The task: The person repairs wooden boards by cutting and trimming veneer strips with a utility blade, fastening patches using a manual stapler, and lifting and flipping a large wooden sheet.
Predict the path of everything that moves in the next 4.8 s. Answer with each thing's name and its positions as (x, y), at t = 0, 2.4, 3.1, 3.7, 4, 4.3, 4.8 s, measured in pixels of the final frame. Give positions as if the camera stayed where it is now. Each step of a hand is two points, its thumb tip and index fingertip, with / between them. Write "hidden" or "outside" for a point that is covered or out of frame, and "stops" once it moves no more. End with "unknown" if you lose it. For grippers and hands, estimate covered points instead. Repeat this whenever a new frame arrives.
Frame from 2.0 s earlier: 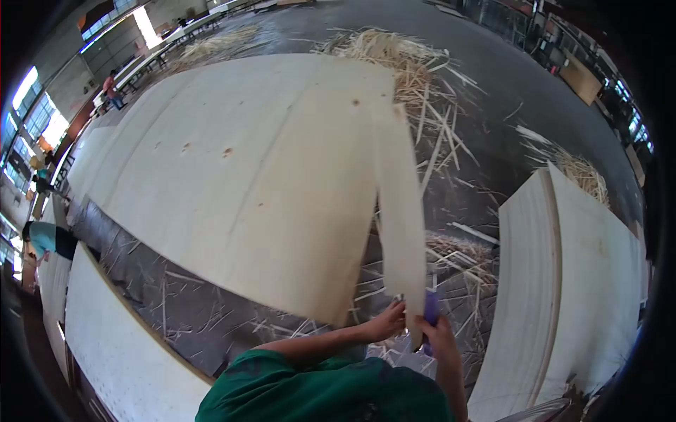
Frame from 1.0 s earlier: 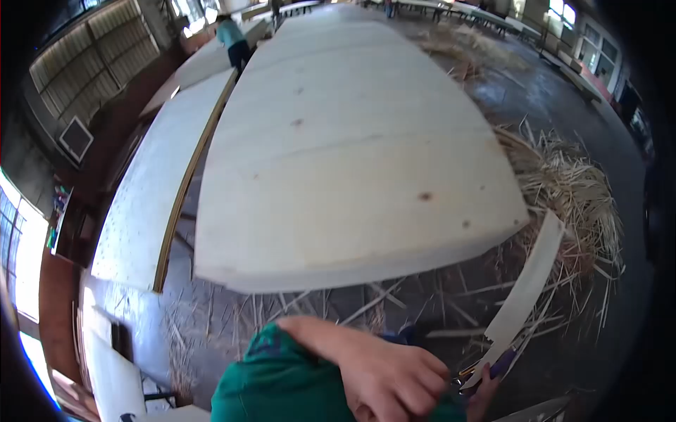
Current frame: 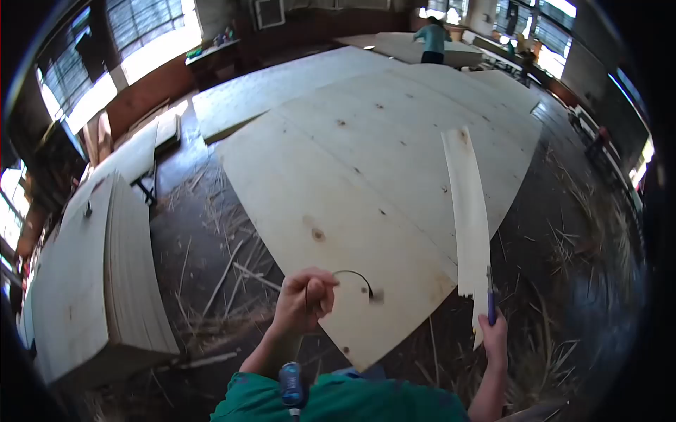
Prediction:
purple-handled utility knife: (491, 306) (319, 151) (351, 176) (285, 179) (285, 160) (306, 114) (304, 149)
long notched veneer strip: (470, 222) (401, 138) stops
left hand: (318, 285)/(338, 283) (288, 179)/(285, 191) (432, 206)/(444, 198) (337, 218)/(321, 213) (332, 244)/(321, 231) stops
right hand: (484, 315)/(487, 310) (323, 160)/(321, 152) (350, 178)/(356, 178) (287, 177)/(290, 174) (285, 161)/(292, 159) (297, 120)/(304, 126) (309, 152)/(313, 150)

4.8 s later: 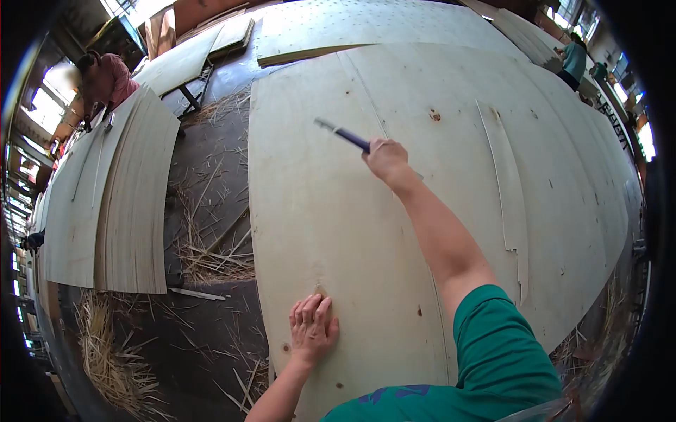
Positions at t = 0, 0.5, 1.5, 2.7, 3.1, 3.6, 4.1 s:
purple-handled utility knife: (360, 143) (265, 208) (320, 160) (532, 267) (580, 277) (576, 311) (603, 264)
long notched veneer strip: (509, 190) (509, 190) (509, 190) (503, 187) (543, 219) (564, 215) (580, 212)
metal stapler with yellow grip: hidden hidden hidden hidden (541, 373) (544, 369) (544, 349)
left hand: (333, 321)/(328, 300) (335, 321)/(330, 299) (333, 322)/(327, 298) (500, 381)/(507, 371) (542, 386)/(541, 374) (518, 384)/(530, 367) (530, 353)/(528, 342)
right hand: (366, 154)/(376, 149) (281, 217)/(285, 215) (323, 153)/(331, 156) (523, 284)/(534, 277) (575, 290)/(574, 283) (573, 323)/(571, 310) (602, 273)/(600, 269)

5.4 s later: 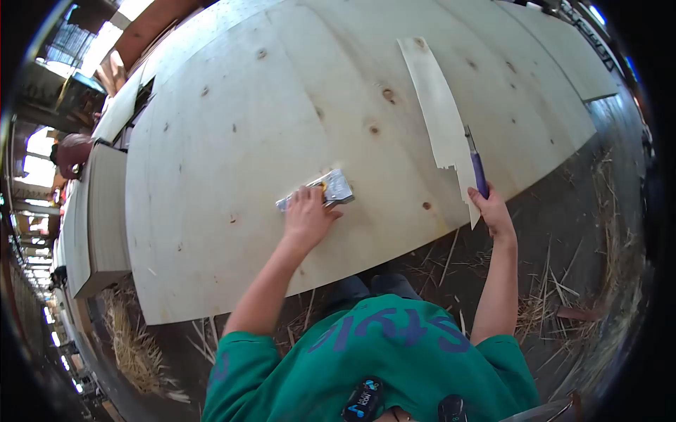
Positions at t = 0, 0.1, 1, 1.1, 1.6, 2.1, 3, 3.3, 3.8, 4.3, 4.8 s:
purple-handled utility knife: (480, 175) (495, 190) (520, 104) (524, 106) (557, 75) (515, 46) (524, 57) (534, 72) (554, 100) (535, 51) (504, 23)
long notched veneer strip: (438, 114) (466, 122) (457, 71) (462, 72) (448, 70) stops
metal stapler with yellow grip: (319, 193) (336, 194) (396, 182) (396, 182) (469, 127) stops
left hand: (336, 219)/(317, 193) (359, 215)/(339, 189) (435, 190)/(412, 174) (435, 185)/(412, 170) (499, 128)/(483, 114) (512, 56)/(506, 38) (517, 55)/(516, 50) (527, 69)/(527, 62) (546, 97)/(548, 89) (520, 68)/(522, 60) (507, 44)/(507, 37)
right hand: (467, 190)/(469, 184) (487, 204)/(490, 198) (522, 115)/(519, 109) (527, 116)/(523, 112) (561, 81)/(556, 76) (520, 53)/(517, 48) (529, 64)/(526, 59) (540, 80)/(536, 75) (561, 108)/(556, 101) (534, 48)/(532, 51) (500, 23)/(504, 25)

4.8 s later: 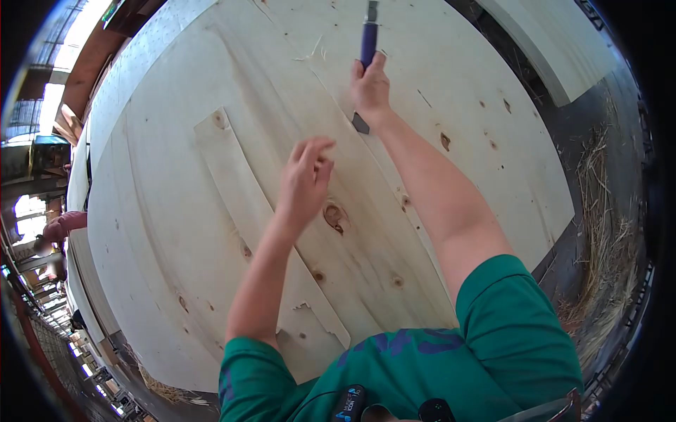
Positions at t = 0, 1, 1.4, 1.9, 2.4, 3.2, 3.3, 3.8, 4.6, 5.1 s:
purple-handled utility knife: (368, 55) (495, 254) (455, 286) (455, 292) (471, 332) (388, 346) (396, 342) (465, 267) (402, 370) (399, 366)
left hand: (330, 164)/(331, 142) (347, 354)/(343, 353) (380, 388)/(376, 387) (401, 369)/(393, 359) (408, 324)/(384, 306) (339, 367)/(324, 357) (341, 367)/(325, 358) (347, 368)/(331, 360) (361, 351)/(345, 344) (361, 350)/(344, 343)
right hand: (353, 62)/(370, 58) (488, 273)/(490, 263) (460, 297)/(463, 290) (458, 303)/(464, 293) (471, 343)/(477, 336) (396, 337)/(405, 336) (400, 333)/(410, 333) (452, 288)/(460, 280) (407, 365)/(413, 362) (403, 359)/(409, 358)

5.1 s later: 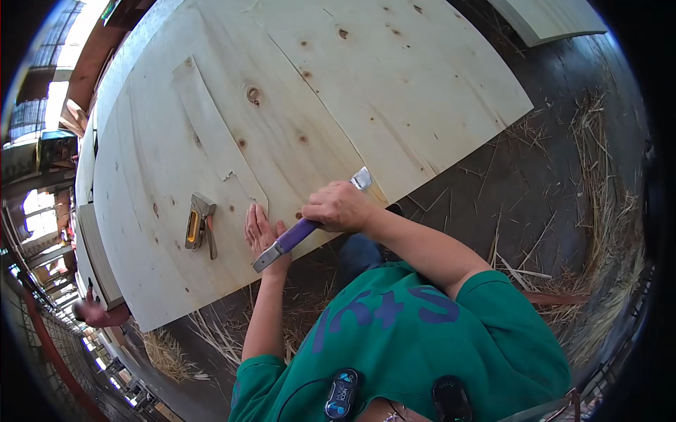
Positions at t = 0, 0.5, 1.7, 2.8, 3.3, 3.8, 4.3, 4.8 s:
purple-handled utility knife: (304, 227) (356, 101) (267, 207) (261, 201) (276, 189) (251, 165) (223, 117) (281, 65)
small veneer patch piece: hidden hidden hidden hidden hidden (260, 190) (251, 188) (240, 115)
left hand: (280, 224)/(257, 206) (280, 224)/(257, 208) (233, 157)/(214, 133) (229, 154)/(217, 131) (223, 183)/(218, 169) (252, 180)/(256, 192) (261, 189)/(262, 198) (240, 124)/(243, 136)
right hand: (309, 220)/(313, 216) (341, 122)/(352, 120) (272, 223)/(279, 215) (267, 217)/(277, 212) (281, 217)/(285, 206) (246, 182)/(253, 168) (213, 121)/(223, 120) (271, 62)/(275, 66)

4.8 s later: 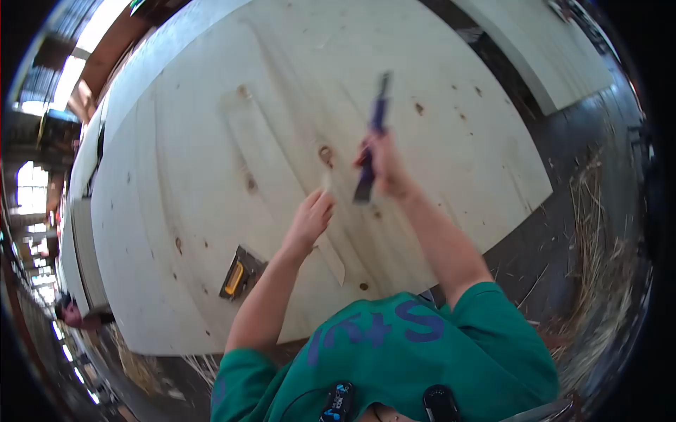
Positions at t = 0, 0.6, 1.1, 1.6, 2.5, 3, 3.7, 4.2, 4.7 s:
purple-handled utility knife: (374, 137) (312, 91) (308, 87) (274, 113) (155, 202) (166, 199) (451, 186) (456, 195) (459, 191)
metal stapler with yellow grip: (240, 274) (240, 274) (240, 274) (240, 274) (240, 274) (240, 274) (191, 296) (178, 264) (188, 270)
small veneer patch piece: (326, 183) (328, 155) (317, 141) (174, 252) (176, 244) (200, 352) hidden hidden hidden
left hand: (326, 192)/(328, 206) (332, 157)/(341, 165) (316, 140)/(319, 145) (180, 257)/(186, 259) (179, 241)/(181, 246) (197, 351)/(197, 357) (191, 287)/(191, 282) (177, 253)/(181, 259) (190, 256)/(192, 263)
right hand: (366, 131)/(365, 135) (303, 81)/(305, 94) (306, 98)/(304, 94) (255, 110)/(265, 112) (148, 205)/(159, 202) (157, 194)/(164, 197) (445, 178)/(445, 184) (453, 188)/(450, 193) (456, 190)/(451, 193)

